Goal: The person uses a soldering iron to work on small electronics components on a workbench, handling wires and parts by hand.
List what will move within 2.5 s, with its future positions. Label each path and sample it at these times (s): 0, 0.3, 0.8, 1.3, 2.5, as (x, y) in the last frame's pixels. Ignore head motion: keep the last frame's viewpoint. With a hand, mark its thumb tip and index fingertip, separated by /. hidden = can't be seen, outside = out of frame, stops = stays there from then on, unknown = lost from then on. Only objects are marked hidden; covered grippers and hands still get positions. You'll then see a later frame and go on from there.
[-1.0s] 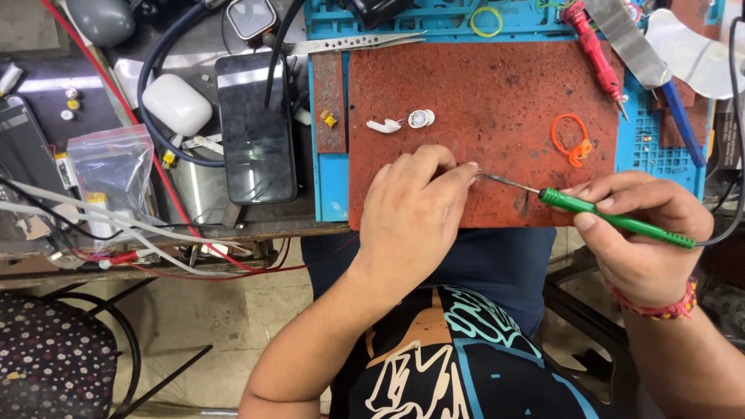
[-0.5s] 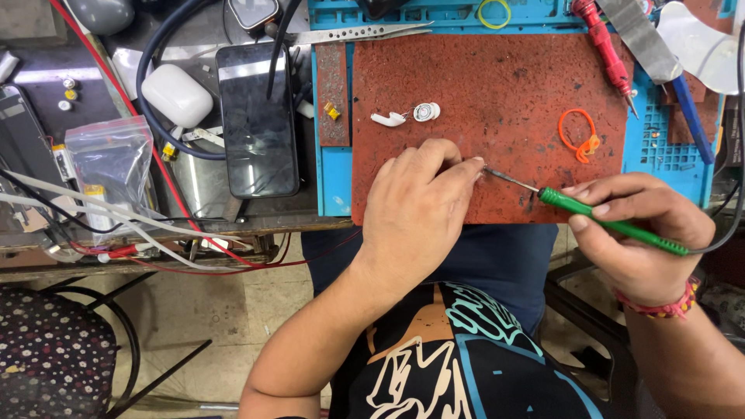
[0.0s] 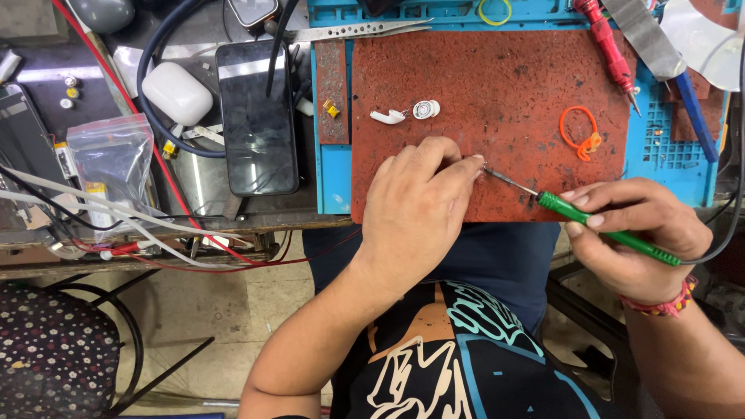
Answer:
green soldering iron: (583, 218) (588, 212) (594, 199) (595, 194) hidden
left hand: (474, 180)/(479, 161) (474, 178)/(480, 160) (471, 178)/(477, 161) (471, 178)/(478, 160) (490, 172)/(490, 163)
right hand: (571, 220)/(596, 223) (578, 215)/(604, 212) (589, 204)/(614, 196) (593, 197)/(617, 190) unknown

